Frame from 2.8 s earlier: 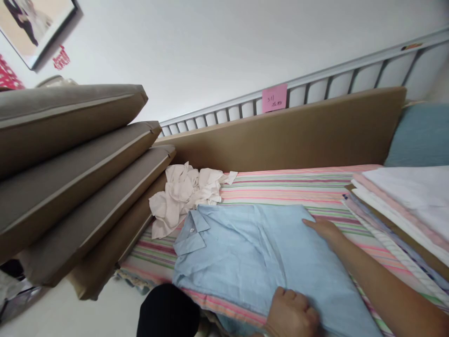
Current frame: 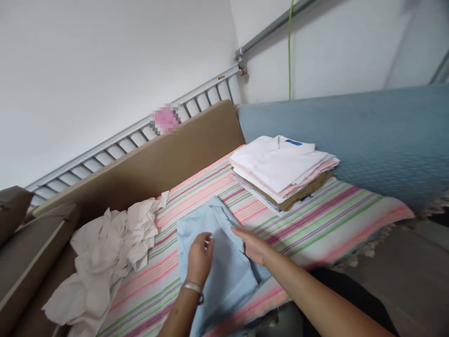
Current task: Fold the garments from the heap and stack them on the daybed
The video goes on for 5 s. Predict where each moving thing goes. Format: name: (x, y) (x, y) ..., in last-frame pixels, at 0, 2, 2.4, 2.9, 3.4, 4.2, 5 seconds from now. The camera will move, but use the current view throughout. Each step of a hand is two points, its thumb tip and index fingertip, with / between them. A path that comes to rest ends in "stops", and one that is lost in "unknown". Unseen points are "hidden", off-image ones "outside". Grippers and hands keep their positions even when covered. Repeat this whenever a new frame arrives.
light blue collared shirt: (219, 262) (219, 252) (221, 254) (216, 250) (215, 256) (217, 260) (213, 262)
right hand: (232, 228)/(224, 230) (245, 237)/(238, 225) (245, 235)/(238, 223) (245, 235)/(240, 225) (237, 243)/(229, 234) (241, 247)/(241, 245) (244, 285)/(244, 271)

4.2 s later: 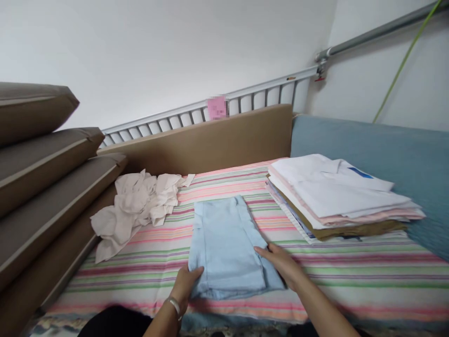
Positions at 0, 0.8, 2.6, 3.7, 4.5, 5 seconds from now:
light blue collared shirt: (226, 247) (222, 247) (227, 234) (214, 256) stops
left hand: (205, 267)/(203, 264) (208, 276)/(206, 276) unknown
right hand: (255, 247)/(254, 245) (250, 278)/(250, 269) (248, 221)/(256, 209) (246, 227)/(249, 226) (243, 214)/(247, 216) (245, 218)/(250, 219)

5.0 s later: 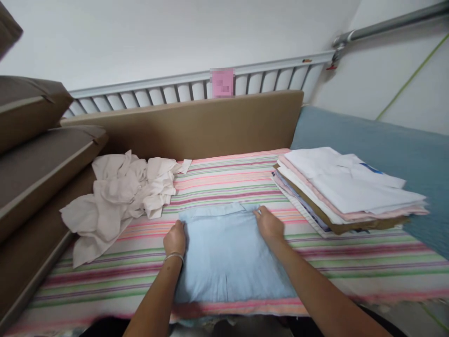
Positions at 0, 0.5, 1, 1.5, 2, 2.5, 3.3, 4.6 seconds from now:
light blue collared shirt: (224, 253) (224, 252) (225, 253) (222, 252) (235, 257) (244, 249) (243, 251) (233, 248)
left hand: (183, 222)/(182, 225) (175, 260)/(176, 264) (178, 272)/(179, 273) (178, 269)/(177, 271) (220, 219)/(222, 214) (253, 209)/(255, 208) (262, 206)/(255, 206) (234, 246)/(232, 227)
right hand: (255, 210)/(258, 210) (289, 255)/(287, 252) (284, 260)/(284, 269) (270, 242)/(272, 235) (265, 231)/(262, 235) (268, 228)/(263, 226) (263, 230)/(262, 218) (249, 238)/(249, 222)

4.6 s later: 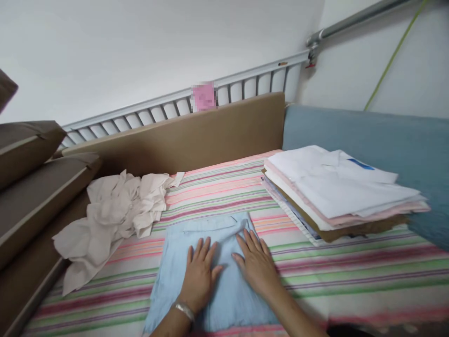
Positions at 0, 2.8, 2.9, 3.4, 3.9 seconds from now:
light blue collared shirt: (217, 267) (400, 303) (421, 206) (349, 178) (348, 179)
left hand: (217, 264)/(216, 243) (224, 200)/(221, 199) (271, 145)/(264, 148) (292, 142)/(291, 143) (292, 146)/(289, 145)
right hand: (235, 254)/(236, 235) outside/(424, 238) outside (373, 196)/(369, 193) (370, 198)/(373, 195)

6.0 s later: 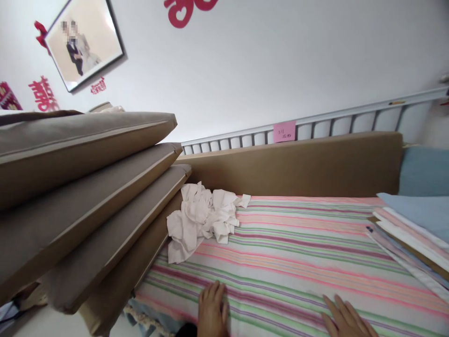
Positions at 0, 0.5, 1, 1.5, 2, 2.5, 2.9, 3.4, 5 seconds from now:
white short-sleeved blouse with ties: (191, 219) (191, 219) (198, 223) (250, 277) (253, 280) (265, 288) (295, 313) (292, 318) outside
left hand: (220, 301)/(223, 283) (195, 241)/(184, 237) (205, 232)/(203, 227) outside (264, 319)/(257, 289) outside/(245, 323) outside outside (253, 267)/(266, 258)

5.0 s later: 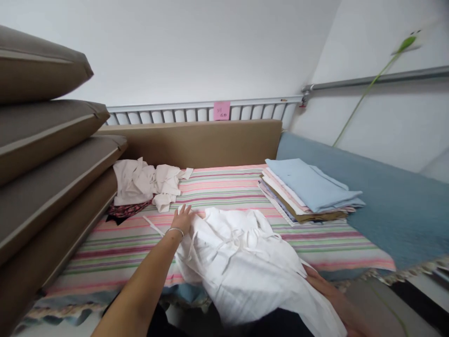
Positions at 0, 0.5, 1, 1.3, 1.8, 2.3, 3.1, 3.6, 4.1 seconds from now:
white short-sleeved blouse with ties: (246, 262) (220, 232) (197, 230) (209, 244) (216, 242) (197, 212) (198, 221) (197, 224) (199, 227)
left hand: (187, 222)/(197, 213) (157, 209)/(156, 209) (144, 267)/(151, 259) (168, 283)/(170, 276) (174, 226)/(175, 227) (137, 179)/(133, 176) (168, 260)/(167, 265) (166, 262)/(164, 263) (158, 269)/(158, 262)

